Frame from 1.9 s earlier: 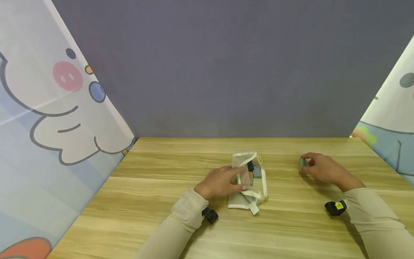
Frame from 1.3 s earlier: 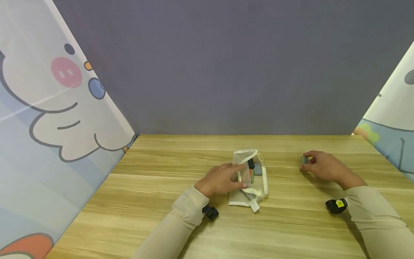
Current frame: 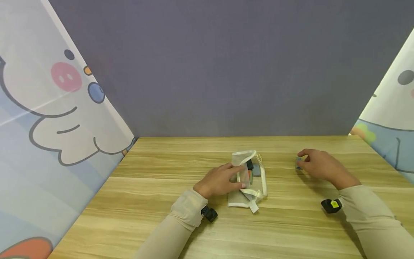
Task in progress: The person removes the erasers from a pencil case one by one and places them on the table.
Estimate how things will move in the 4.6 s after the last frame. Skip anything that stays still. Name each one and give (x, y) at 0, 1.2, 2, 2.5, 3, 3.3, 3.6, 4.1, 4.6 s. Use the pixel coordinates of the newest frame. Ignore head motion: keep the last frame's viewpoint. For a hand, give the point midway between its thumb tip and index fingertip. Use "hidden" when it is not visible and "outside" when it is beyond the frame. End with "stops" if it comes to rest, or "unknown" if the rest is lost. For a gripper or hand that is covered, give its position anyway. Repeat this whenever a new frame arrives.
right hand: (300, 161) (272, 167) (259, 172) (255, 174) (254, 175) (255, 177) (256, 180) stops

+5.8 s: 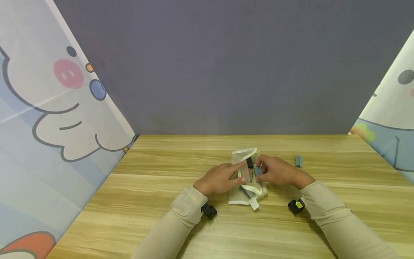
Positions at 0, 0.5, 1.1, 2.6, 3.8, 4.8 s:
flat gray-blue eraser: (258, 170) (260, 168) (263, 164) (280, 166) (292, 161) (302, 162)
right hand: (258, 175) (260, 173) (263, 168) (282, 170) (294, 165) (306, 166)

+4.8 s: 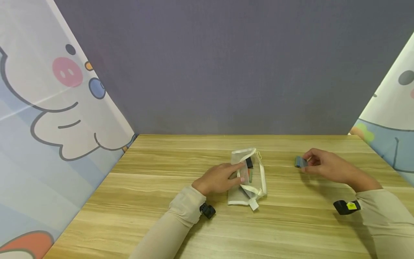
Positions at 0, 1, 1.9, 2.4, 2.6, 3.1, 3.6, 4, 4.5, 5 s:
flat gray-blue eraser: (301, 163) (310, 168) (311, 168) stops
right hand: (306, 166) (312, 172) (314, 173) (313, 168) (312, 165) (301, 164) (288, 171) (277, 174) (266, 171) (258, 171)

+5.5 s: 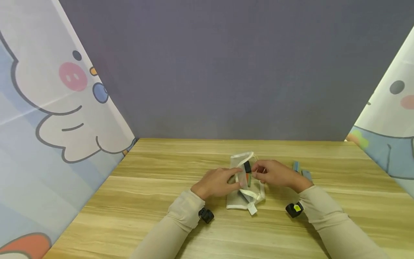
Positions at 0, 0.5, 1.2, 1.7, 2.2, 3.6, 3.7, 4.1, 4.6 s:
right hand: (253, 176) (254, 178) (252, 180) (251, 181) (251, 180) (250, 185) stops

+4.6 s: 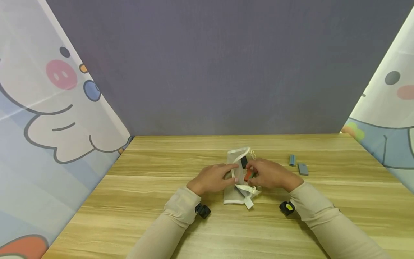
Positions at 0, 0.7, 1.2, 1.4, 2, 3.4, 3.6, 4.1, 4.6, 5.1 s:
orange and green eraser: (248, 175) (252, 174) (251, 174) (251, 174) (252, 172) (274, 173) (281, 169) (292, 170) stops
right hand: (248, 180) (251, 181) (251, 181) (251, 181) (251, 177) (274, 177) (281, 175) (292, 174) (295, 176) (296, 176)

